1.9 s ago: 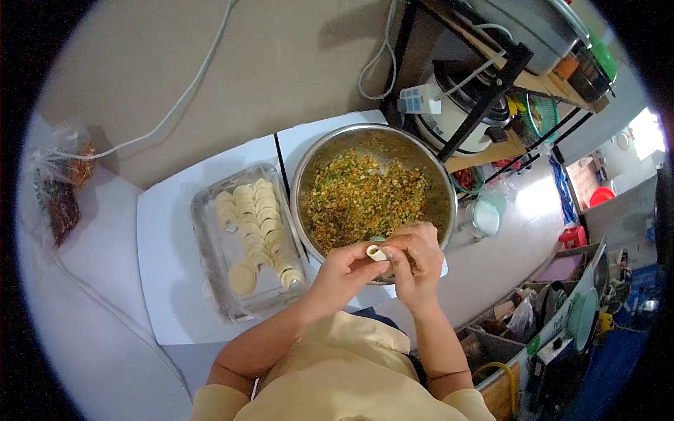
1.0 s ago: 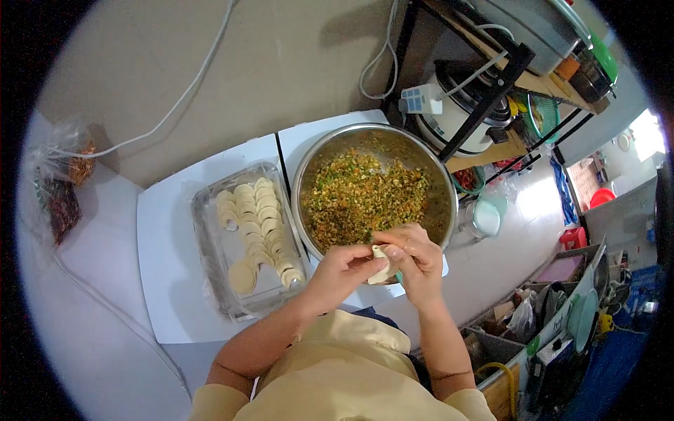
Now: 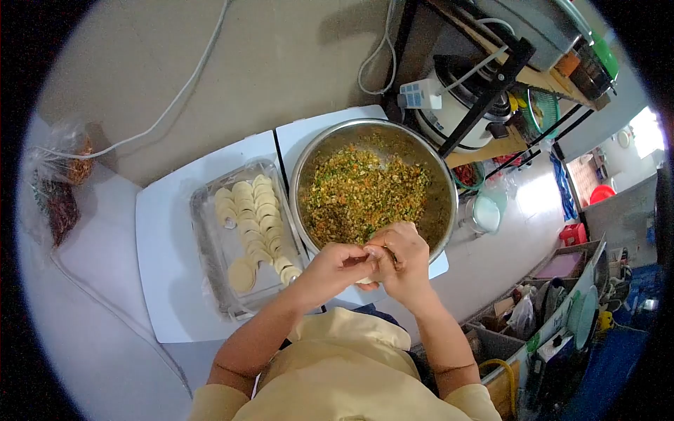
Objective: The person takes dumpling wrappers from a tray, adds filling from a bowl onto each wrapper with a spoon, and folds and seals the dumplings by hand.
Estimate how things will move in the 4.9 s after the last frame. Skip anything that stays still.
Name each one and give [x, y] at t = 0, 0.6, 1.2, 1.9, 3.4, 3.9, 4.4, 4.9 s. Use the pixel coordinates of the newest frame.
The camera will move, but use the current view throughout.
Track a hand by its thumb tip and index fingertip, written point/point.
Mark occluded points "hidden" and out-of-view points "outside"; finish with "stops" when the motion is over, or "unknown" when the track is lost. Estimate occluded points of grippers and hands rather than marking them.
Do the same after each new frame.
mint green plastic spoon: [378, 237] [378, 237] [378, 237] hidden [378, 254] [385, 257] stops
pale crescent dumpling: [370, 269] [367, 255] [363, 248] [360, 235] [266, 270] stops
left hand: [375, 265]/[380, 267] [378, 267]/[383, 254] [365, 254]/[371, 246] [358, 242]/[363, 231] [260, 275]/[253, 268] [262, 276]/[252, 268] [233, 269]/[231, 262] [232, 271]/[225, 267]
right hand: [371, 251]/[373, 246] [378, 242]/[368, 239] [396, 242]/[387, 250] [378, 250]/[375, 262] [374, 260]/[370, 243] [405, 252]/[403, 237] [429, 255]/[425, 245] [417, 280]/[401, 266]

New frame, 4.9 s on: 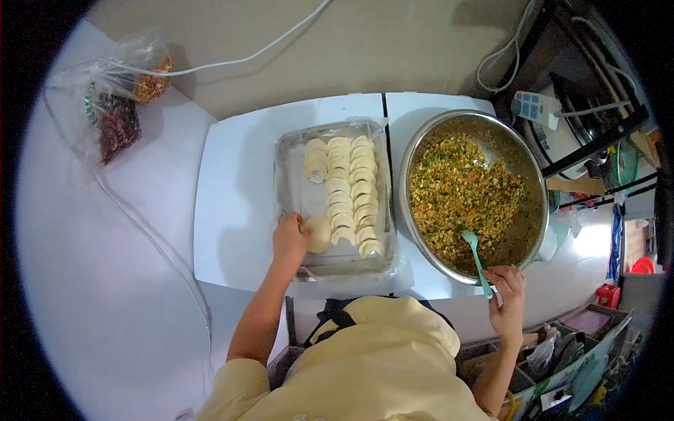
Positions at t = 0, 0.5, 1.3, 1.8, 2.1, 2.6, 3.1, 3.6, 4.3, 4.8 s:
mint green plastic spoon: [477, 261] [479, 259] [482, 209] [456, 202] [451, 207] [495, 223] [472, 238] [512, 231] [486, 249] [483, 242]
round dumpling wrapper: [316, 234] [318, 233] [389, 227] [372, 226] [378, 218] [433, 215] [454, 209] [449, 218] [429, 213] [427, 219]
left hand: [307, 228]/[300, 222] [305, 238]/[301, 233] [375, 217]/[388, 209] [356, 211]/[373, 203] [372, 208]/[383, 198] [425, 198]/[443, 199] [447, 192]/[463, 194] [449, 212]/[463, 205] [427, 217]/[440, 201] [428, 210]/[440, 203]
right hand: [498, 293]/[491, 274] [479, 287]/[482, 270] [493, 221]/[488, 213] [474, 203]/[461, 201] [481, 211]/[466, 210] [522, 235]/[505, 227] [463, 286]/[469, 265] [532, 253]/[520, 241] [493, 256]/[487, 252] [492, 244]/[480, 242]

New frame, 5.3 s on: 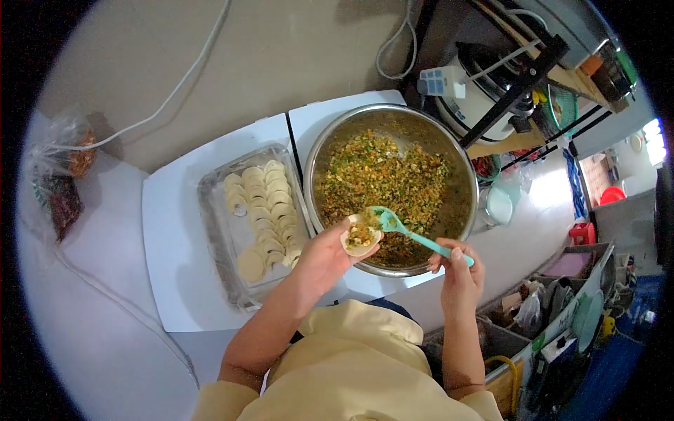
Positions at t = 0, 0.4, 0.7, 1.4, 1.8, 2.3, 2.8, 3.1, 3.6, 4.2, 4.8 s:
mint green plastic spoon: [421, 239] [428, 244] [435, 238] [416, 250] [434, 254] stops
round dumpling wrapper: [360, 236] [368, 233] [370, 235] [379, 241] [394, 251] [396, 264] [407, 265] [399, 262] [409, 263] [411, 253] [402, 243]
left hand: [346, 219]/[368, 216] [363, 223]/[375, 216] [364, 225]/[379, 217] [373, 224]/[393, 223] [388, 241]/[407, 231] [392, 285]/[404, 243] [409, 286]/[419, 245] [407, 275]/[418, 242] [402, 266]/[419, 246] [401, 252]/[416, 238] [395, 242]/[409, 226]
right hand: [459, 247]/[442, 242] [458, 257]/[443, 248] [470, 248]/[451, 243] [413, 280]/[415, 264] [403, 270]/[406, 262] [401, 284]/[398, 268] [416, 281]/[421, 263] [413, 269]/[418, 257] [422, 269]/[433, 259] [426, 265]/[429, 240] [427, 240]/[425, 235]

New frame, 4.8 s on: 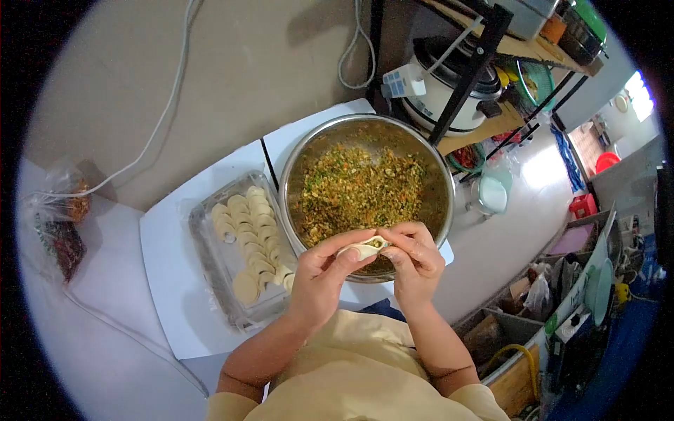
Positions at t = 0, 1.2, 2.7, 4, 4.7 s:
round dumpling wrapper: [363, 248] [366, 254] [360, 253] [371, 263] [371, 276]
left hand: [354, 249]/[368, 231] [366, 261]/[361, 230] [376, 261]/[374, 229] [377, 274]/[380, 263] [378, 274]/[379, 274]
right hand: [389, 242]/[386, 237] [382, 250]/[384, 243] [375, 253]/[371, 243] [378, 263]/[378, 258] [377, 262]/[371, 248]

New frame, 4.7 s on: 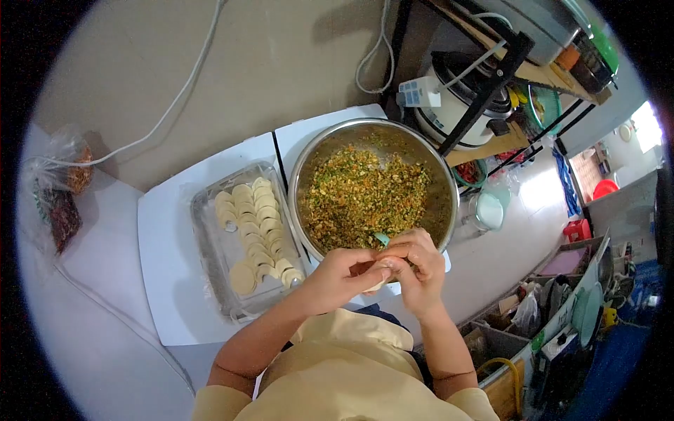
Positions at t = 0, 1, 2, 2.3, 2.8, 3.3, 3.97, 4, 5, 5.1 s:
round dumpling wrapper: [379, 274] [369, 265] [360, 257] [354, 264] [322, 287] [280, 285] [226, 230] stops
left hand: [386, 272]/[385, 273] [381, 280]/[388, 259] [364, 272]/[369, 256] [356, 277]/[360, 261] [316, 299]/[317, 280] [280, 295]/[284, 271] [222, 234]/[217, 227] [223, 232]/[219, 226] [235, 276]/[231, 272] [234, 278]/[231, 275]
right hand: [387, 260]/[383, 247] [377, 254]/[371, 245] [384, 269]/[381, 282] [378, 281]/[371, 294] [344, 301]/[344, 309] [280, 282]/[280, 274] [307, 301]/[299, 281] [312, 302]/[306, 282] [428, 277]/[424, 264] [421, 285]/[410, 266]

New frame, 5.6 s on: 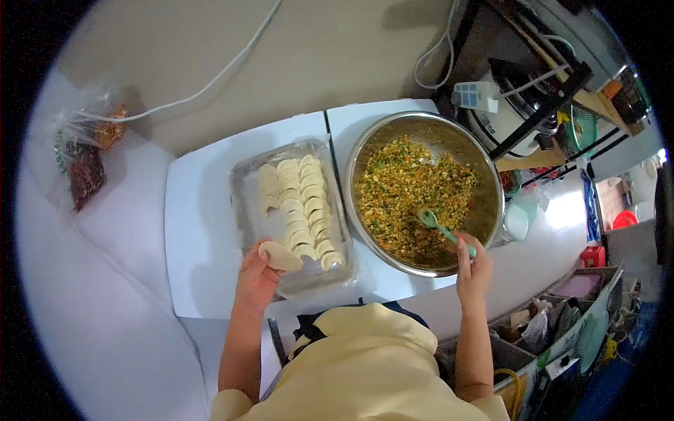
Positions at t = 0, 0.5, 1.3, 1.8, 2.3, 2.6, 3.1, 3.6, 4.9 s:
mint green plastic spoon: [447, 232] [419, 205] [446, 234] [419, 236] [470, 231] [440, 245] [445, 260] stops
round dumpling wrapper: [280, 256] [329, 239] [404, 215] [407, 211] [408, 217] [407, 224] [417, 232] [424, 238] [435, 258]
left hand: [267, 253]/[270, 243] [315, 232]/[324, 222] [389, 198]/[410, 196] [391, 192]/[413, 192] [402, 199]/[417, 197] [405, 208]/[418, 205] [412, 211]/[430, 213] [418, 218]/[438, 220] [437, 272]/[450, 239]
right hand: [457, 242]/[454, 235] [436, 203]/[425, 204] [465, 256]/[460, 244] [423, 284]/[425, 263] [495, 264]/[486, 249] [443, 271]/[446, 256] [447, 262]/[448, 246] [430, 262]/[435, 252] [446, 265]/[450, 253]

